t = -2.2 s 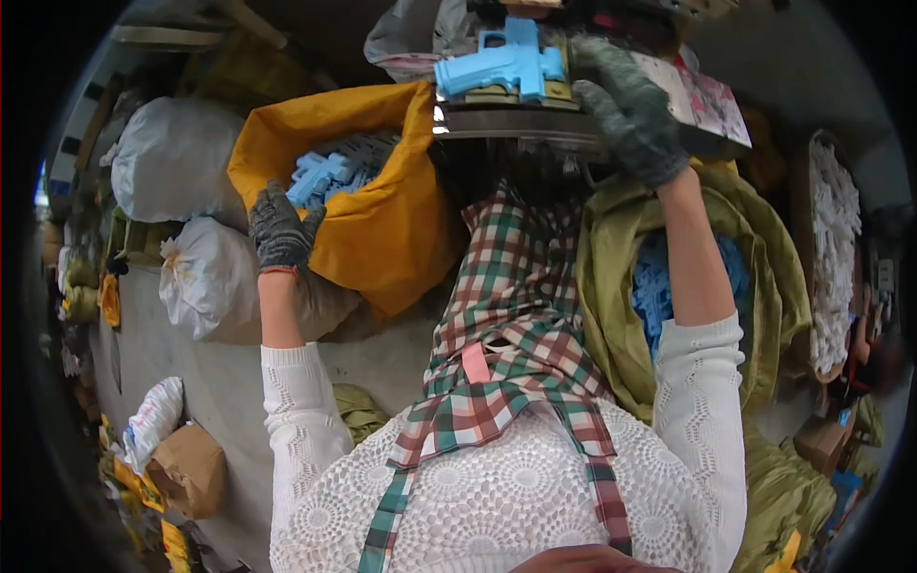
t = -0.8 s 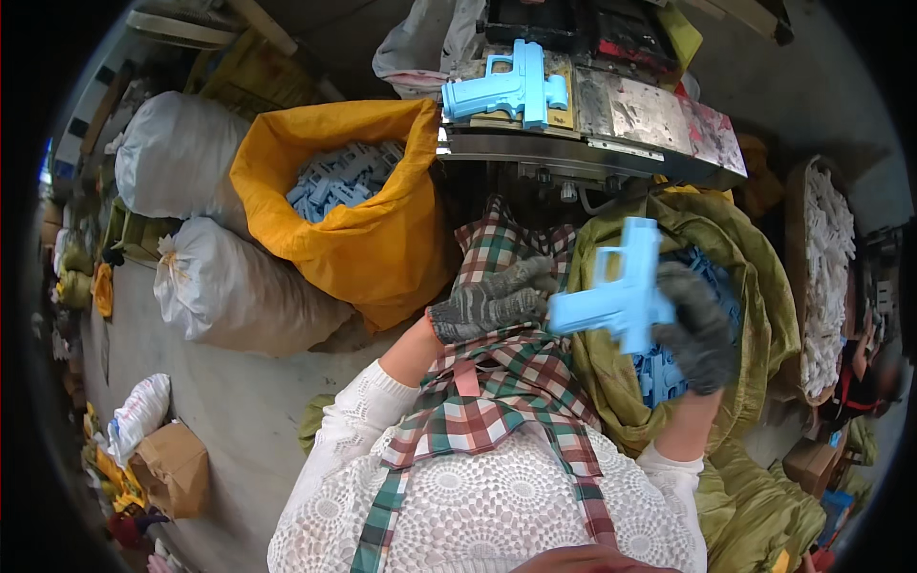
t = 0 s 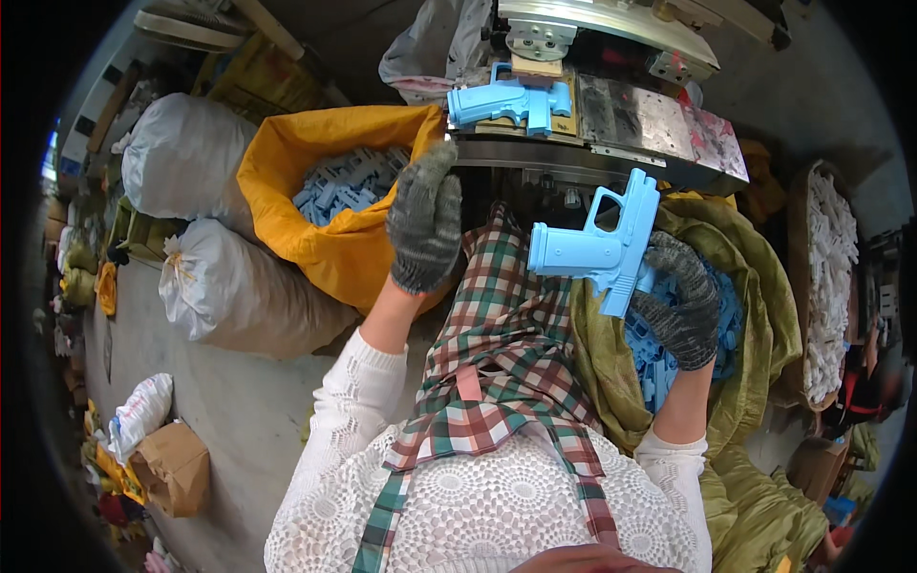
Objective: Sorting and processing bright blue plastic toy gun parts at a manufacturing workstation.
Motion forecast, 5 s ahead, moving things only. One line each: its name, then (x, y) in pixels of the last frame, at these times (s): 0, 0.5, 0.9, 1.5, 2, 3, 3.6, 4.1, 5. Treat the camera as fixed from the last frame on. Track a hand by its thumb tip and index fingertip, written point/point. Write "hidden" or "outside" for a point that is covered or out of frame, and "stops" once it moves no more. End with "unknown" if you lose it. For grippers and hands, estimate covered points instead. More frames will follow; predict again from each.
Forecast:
blue toy gun shell: (516, 100) (523, 95) (349, 140) hidden hidden hidden hidden hidden hidden
blue toy gun shell: (606, 251) (615, 206) (530, 105) (515, 98) (515, 98) (515, 98) (423, 131) hidden hidden
blue toy gun shell: hidden hidden hidden hidden hidden (647, 232) (561, 118) (518, 95) (518, 95)
left hand: (457, 183)/(448, 152) (488, 117)/(483, 70) (349, 186)/(306, 150) (412, 275)/(413, 238) (449, 294)/(445, 259) (537, 196)/(525, 141) (397, 173)/(372, 137) (380, 233)/(373, 193) (519, 308)/(530, 252)
right hand: (628, 299)/(645, 259) (632, 257)/(660, 212) (576, 131)/(566, 91) (683, 296)/(679, 284) (694, 300)/(689, 289) (655, 291)/(680, 243) (596, 159)/(597, 113) (601, 247)/(599, 228) (665, 325)/(660, 296)

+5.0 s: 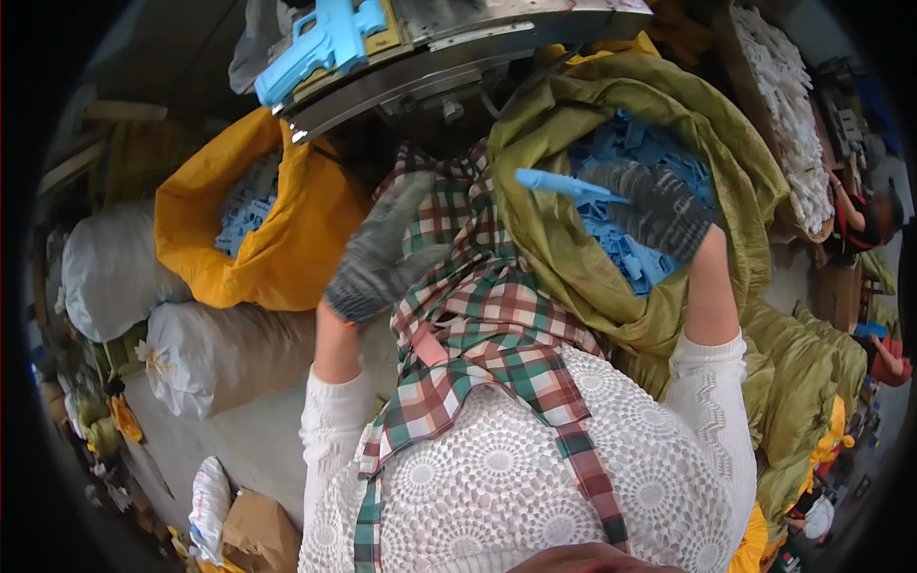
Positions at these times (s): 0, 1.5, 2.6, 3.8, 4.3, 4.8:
blue toy gun shell: (322, 43) (205, 182) hidden hidden hidden hidden
blue toy gun shell: (576, 188) (337, 44) (336, 41) (336, 41) (319, 80) hidden
blue toy gun shell: hidden hidden hidden (493, 111) (387, 43) (323, 45)
left hand: (440, 251)/(425, 187) (225, 209)/(180, 196) (403, 256)/(394, 221) (409, 138)/(381, 79) (303, 133)/(267, 99) (262, 230)/(220, 206)
right hand: (617, 203)/(598, 173) (390, 44)/(367, 13) (631, 180)/(635, 163) (562, 166)/(559, 112) (461, 67)/(447, 17) (500, 82)/(488, 56)

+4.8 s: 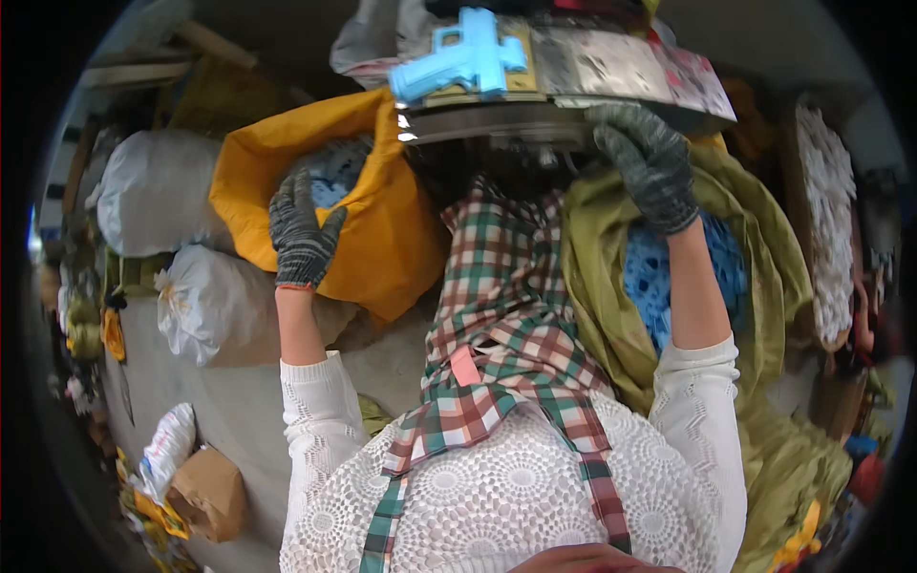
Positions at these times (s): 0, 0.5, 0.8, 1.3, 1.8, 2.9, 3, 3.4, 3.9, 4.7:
blue toy gun shell: (464, 60) (464, 60) (464, 60) (464, 60) (467, 62) (437, 217) (443, 220) (442, 228) (294, 180) hidden
blue toy gun shell: hidden hidden hidden (582, 239) (605, 158) (451, 66) (451, 66) (451, 66) (451, 66) (459, 78)
left hand: (333, 209)/(301, 172) (398, 239)/(388, 191) (416, 261)/(409, 214) (558, 278)/(574, 201) (451, 93)/(420, 45) (424, 269)/(390, 239) (430, 271)/(395, 240) (431, 275)/(398, 245) (309, 216)/(269, 202) (431, 120)/(415, 71)
right hand: (598, 148)/(592, 121) (712, 195)/(713, 181) (690, 209)/(685, 192) (602, 268)/(594, 234) (637, 212)/(655, 162) (660, 208)/(650, 192) (653, 233)/(646, 214) (653, 236)/(646, 222) (667, 286)/(661, 266) (677, 215)/(675, 156)

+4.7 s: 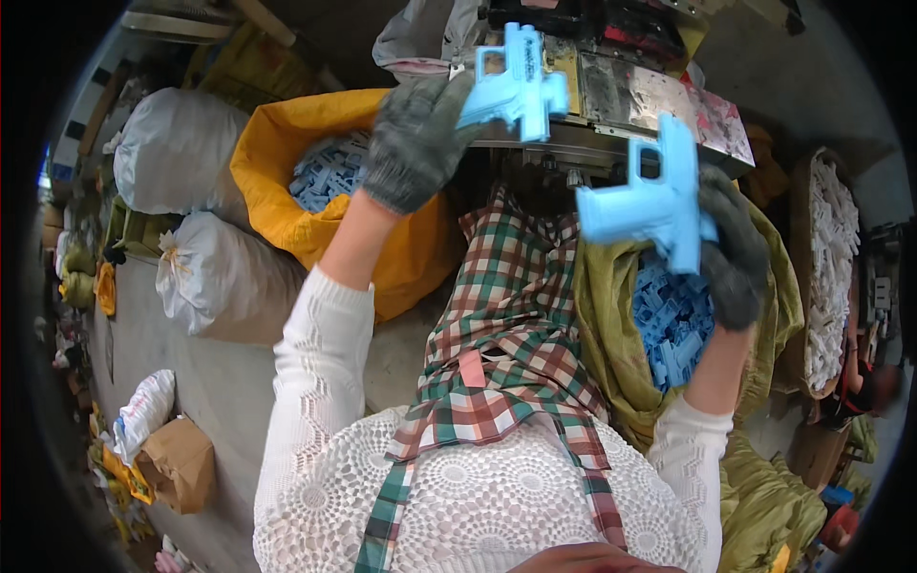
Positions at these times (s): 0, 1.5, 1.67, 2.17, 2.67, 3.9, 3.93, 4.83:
blue toy gun shell: (656, 205) (514, 79) (514, 79) (514, 79) (514, 79) hidden hidden hidden
blue toy gun shell: hidden hidden hidden hidden (643, 263) (519, 74) stops
left hand: (476, 125)/(471, 75) (438, 290)/(436, 254) (467, 290)/(468, 254) (499, 299)/(505, 267) (607, 294)/(620, 228) (373, 194)/(355, 152) (374, 197)/(357, 157) (461, 248)/(467, 210)
right hand: (695, 249)/(701, 195) (667, 269)/(679, 251) (673, 266)/(682, 255) (640, 277)/(649, 252) (682, 274)/(678, 249) (630, 202)/(632, 183) (636, 218)/(637, 203) (680, 313)/(688, 297)

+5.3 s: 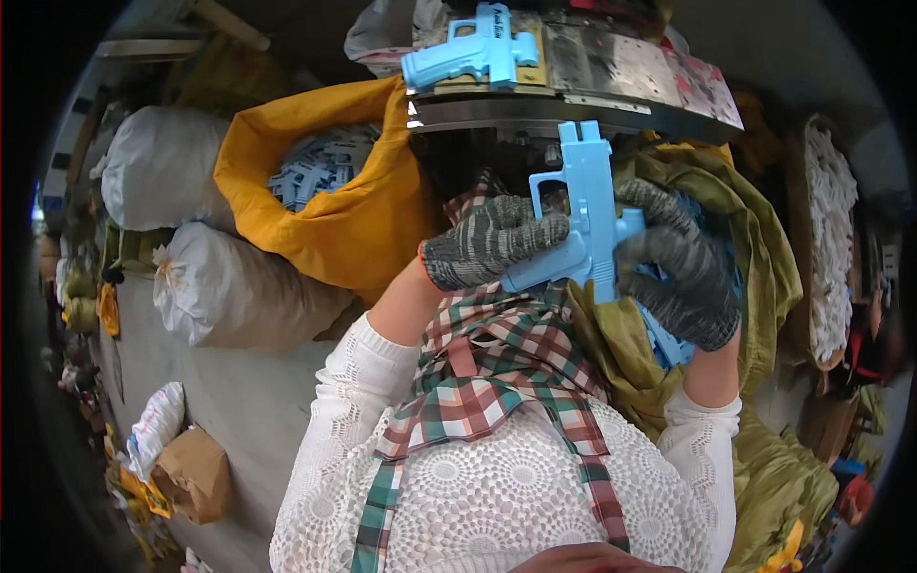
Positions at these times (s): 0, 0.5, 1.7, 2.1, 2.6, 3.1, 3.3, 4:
blue toy gun shell: (585, 222) (594, 120) (479, 55) (479, 55) (479, 55) (489, 48) (392, 99) (296, 137)
blue toy gun shell: hidden hidden hidden (624, 259) (569, 167) (588, 122) (547, 75) (481, 54)
left hand: (538, 247)/(569, 224) (460, 73)/(449, 28) (401, 211)/(398, 177) (569, 277)/(581, 216) (495, 163)/(515, 148) (463, 75)/(452, 24) (380, 144)/(353, 106) (305, 178)/(272, 161)
right hand: (623, 271)/(622, 241) (629, 172)/(652, 108) (683, 252)/(696, 224) (667, 264)/(669, 238) (612, 229)/(627, 189) (625, 182)/(650, 117) (594, 119)/(597, 66) (585, 71)/(576, 26)

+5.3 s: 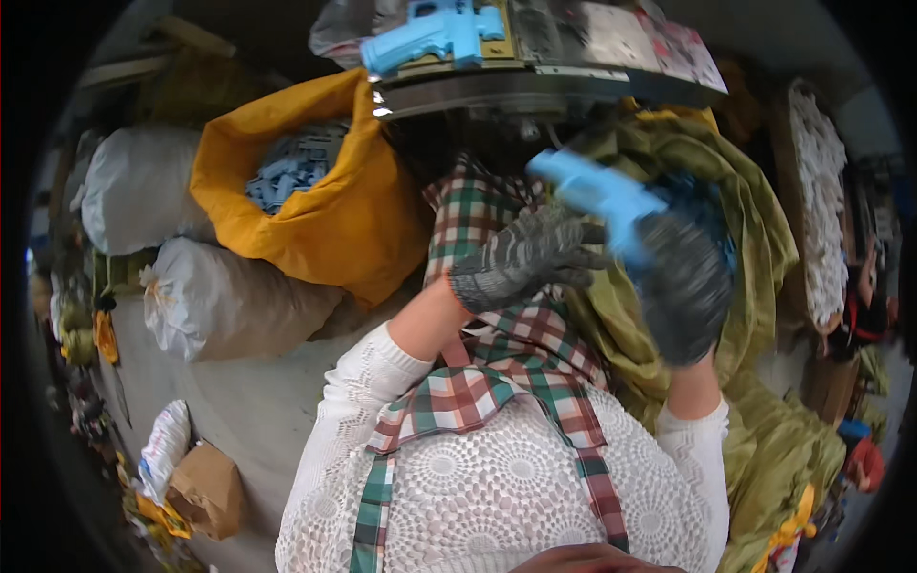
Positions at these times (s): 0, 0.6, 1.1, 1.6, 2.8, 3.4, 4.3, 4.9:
blue toy gun shell: (441, 34) (446, 29) (323, 91) hidden hidden hidden hidden hidden
blue toy gun shell: (608, 198) (561, 138) (460, 37) (438, 38) (438, 38) (333, 70) hidden hidden
blue toy gun shell: hidden hidden hidden hidden (580, 110) (485, 43) (433, 34) (433, 34)
left hand: (573, 248)/(593, 220) (418, 40)/(397, 14) (320, 134)/(286, 113) (325, 190)/(301, 164) (441, 112)/(420, 78) (328, 116)/(285, 89) (380, 196)/(365, 152) (569, 251)/(578, 213)
right hand: (644, 260)/(640, 228) (602, 189)/(613, 130) (523, 57)/(499, 12) (643, 193)/(629, 171) (616, 180)/(631, 125) (535, 72)/(527, 18) (648, 200)/(655, 183) (643, 204)/(648, 160)

